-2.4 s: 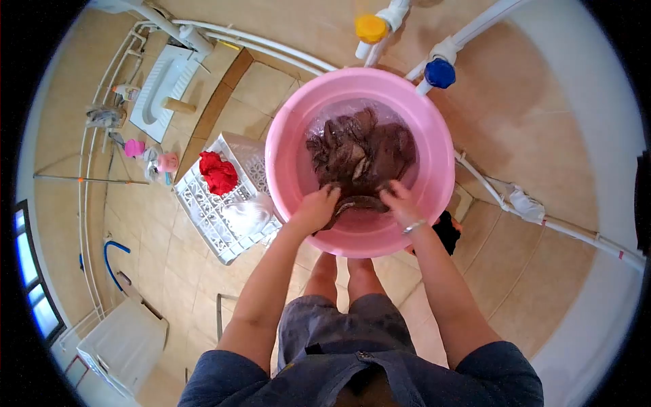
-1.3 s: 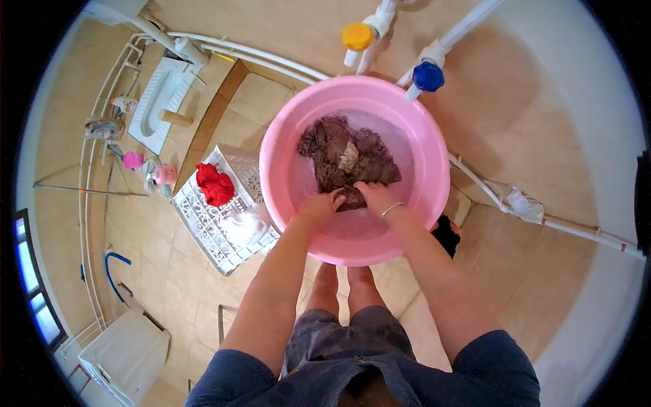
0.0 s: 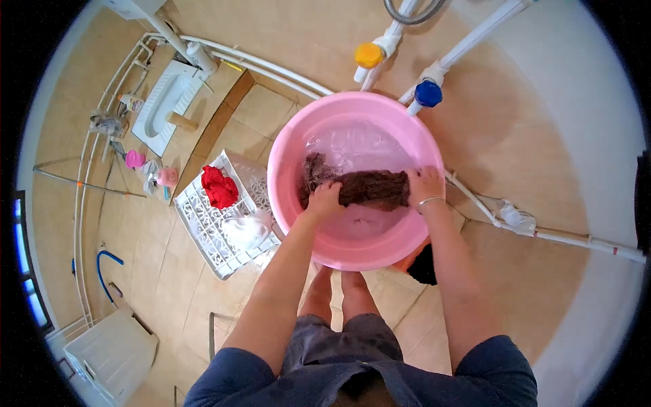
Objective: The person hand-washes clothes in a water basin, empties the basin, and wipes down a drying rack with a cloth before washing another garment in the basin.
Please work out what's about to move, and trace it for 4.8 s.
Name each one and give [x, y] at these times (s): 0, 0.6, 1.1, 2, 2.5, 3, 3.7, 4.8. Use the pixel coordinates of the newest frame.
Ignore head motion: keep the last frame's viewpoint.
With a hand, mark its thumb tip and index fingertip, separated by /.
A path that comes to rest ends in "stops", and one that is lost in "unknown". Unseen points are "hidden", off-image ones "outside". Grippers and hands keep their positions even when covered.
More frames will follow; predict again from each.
brown cloth: [361, 188] [335, 203] [378, 219] [374, 76] [415, 63] stops
black garment: [424, 267] [424, 267] [424, 267] [424, 267] [424, 267] [439, 254] [490, 273] [360, 151]
left hand: [340, 207]/[337, 183] [337, 179]/[343, 198] [353, 199]/[377, 209] [352, 23]/[343, 25] [352, 140]/[346, 140] [361, 220]/[376, 202] [409, 223]/[404, 202] [342, 164]/[328, 160]
right hand: [419, 187]/[412, 171] [341, 235]/[338, 227] [376, 186]/[368, 189] [475, 94]/[470, 89] [471, 187]/[465, 189] [423, 268]/[439, 273] [494, 302]/[504, 282] [366, 155]/[385, 147]

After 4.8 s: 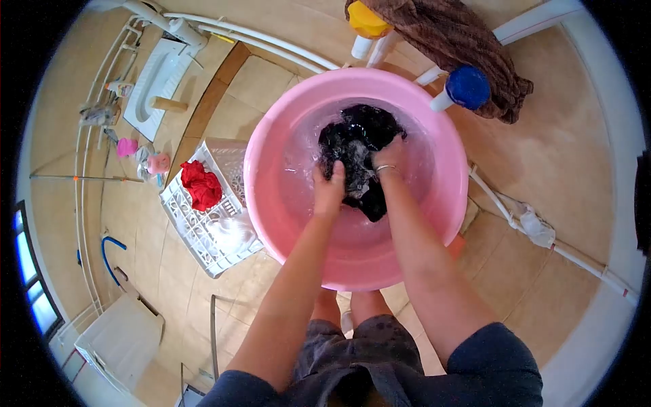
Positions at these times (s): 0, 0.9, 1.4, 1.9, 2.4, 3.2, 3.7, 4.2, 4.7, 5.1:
black garment: [359, 155] [342, 168] [334, 171] [350, 167] [348, 165] [343, 170] [338, 180] [330, 175] [336, 175] [356, 187]
left hand: [339, 161]/[323, 153] [335, 183]/[322, 155] [310, 147]/[323, 144] [341, 193]/[343, 158] [327, 149]/[334, 156] [336, 193]/[334, 162] [312, 176]/[308, 165] [322, 171]/[332, 166] [329, 202]/[339, 177] [340, 248]/[338, 244]
right hand: [372, 147]/[397, 136] [347, 175]/[350, 150] [327, 150]/[344, 138] [378, 191]/[403, 159] [366, 153]/[386, 143] [351, 224]/[349, 195] [359, 184]/[362, 153] [329, 200]/[347, 182] [371, 183]/[391, 180] [417, 183]/[415, 163]

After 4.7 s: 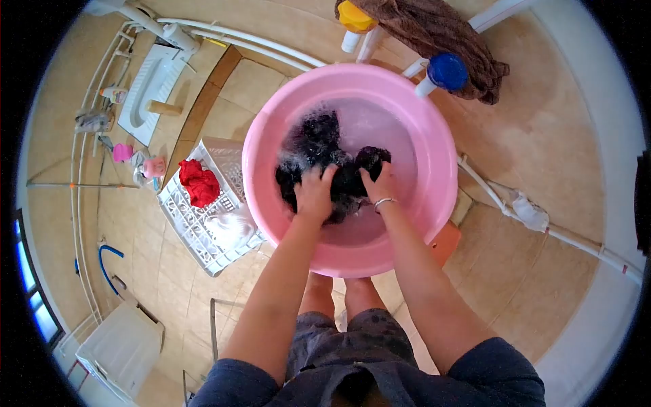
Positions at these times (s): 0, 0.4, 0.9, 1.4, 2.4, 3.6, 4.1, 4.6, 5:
black garment: [331, 166] [350, 175] [335, 184] [334, 188] [341, 179] [353, 141] [335, 159] [384, 253] hidden
left hand: [325, 192]/[333, 168] [337, 236]/[335, 232] [346, 191]/[333, 182] [293, 182]/[304, 173] [339, 141]/[328, 124] [304, 137]/[326, 85] [344, 216]/[337, 209] [340, 246]/[327, 183] [405, 195]/[385, 149]
right hand: [364, 173]/[383, 170] [408, 167]/[404, 150] [364, 210]/[369, 181] [387, 208]/[395, 196] [373, 149]/[383, 140] [498, 115]/[489, 62] [359, 214]/[356, 191] [482, 352]/[490, 309] unknown

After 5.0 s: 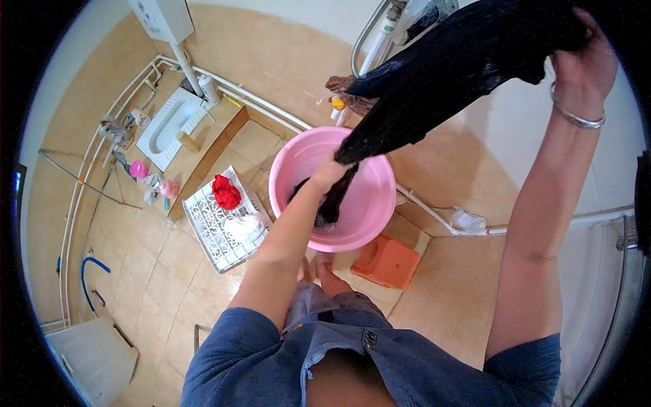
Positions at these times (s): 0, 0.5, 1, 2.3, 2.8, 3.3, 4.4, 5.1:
black garment: [437, 79] [380, 144] [325, 173] [332, 179] [332, 184] [327, 193] [341, 193] [350, 194]
left hand: [357, 161]/[350, 151] [346, 125]/[356, 113] [324, 198]/[317, 190] [307, 188]/[321, 191] [319, 190]/[305, 184] [318, 214]/[320, 207] [336, 184]/[350, 187] [362, 200]/[360, 193]

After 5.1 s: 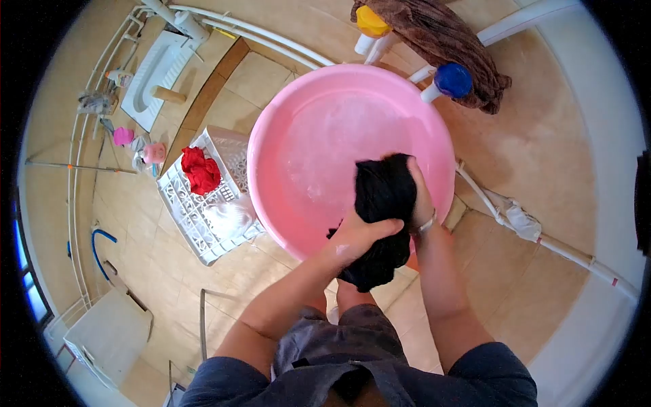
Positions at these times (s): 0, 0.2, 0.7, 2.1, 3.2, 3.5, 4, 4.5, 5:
black garment: [380, 219] [382, 196] [466, 261] [413, 269] stops
red garment: [200, 171] [200, 171] [207, 168] [199, 145] [347, 175] [344, 166] [333, 172] [354, 171] [333, 172]
left hand: [401, 227]/[398, 203] [414, 208]/[399, 186] [207, 160]/[198, 151] [169, 174]/[170, 165] [343, 171]/[346, 161] [316, 174]/[314, 165] [322, 155]/[332, 155] [322, 186]/[319, 183] [324, 157]/[335, 156]
right hand: [409, 156]/[382, 158] [416, 248]/[392, 212] [461, 275]/[469, 268] [366, 206]/[362, 195] [347, 147]/[355, 156] [386, 155]/[390, 149] [330, 179]/[330, 169] [386, 149]/[397, 141] [314, 197]/[326, 188]

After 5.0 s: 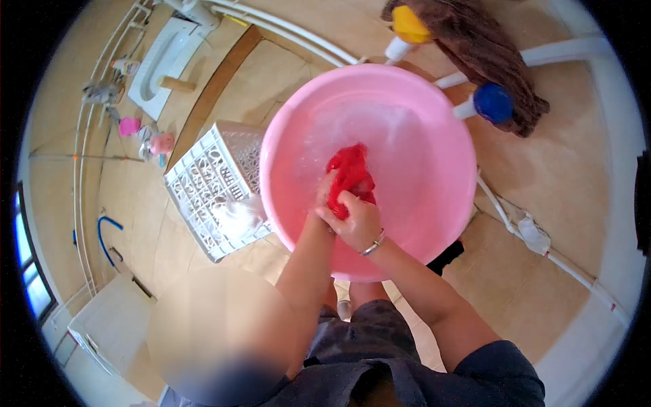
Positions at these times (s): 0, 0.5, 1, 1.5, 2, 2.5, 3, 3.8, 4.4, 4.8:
red garment: [350, 178] [356, 181] [233, 174] [263, 159] [372, 190] [379, 216] [347, 211] [206, 179] stops
pink plastic basin: [368, 172] [368, 172] [368, 172] [368, 172] [368, 172] [368, 172] [368, 172] [368, 174] [404, 262] [403, 312]
left hand: [342, 164]/[353, 162] [323, 167]/[341, 168] [185, 195]/[190, 187] [213, 174]/[226, 174] [340, 174]/[327, 165] [349, 181]/[385, 189] [322, 198]/[330, 199] [277, 183]/[272, 183] [325, 257]/[319, 251] [350, 295]/[344, 288]
right hand: [331, 207]/[343, 199] [347, 181]/[348, 173] [184, 211]/[200, 203] [230, 142]/[238, 141] [367, 199]/[371, 172] [368, 245]/[377, 217] [310, 224]/[323, 219] [460, 176]/[477, 169] [478, 280]/[479, 272] [461, 320]/[463, 319]

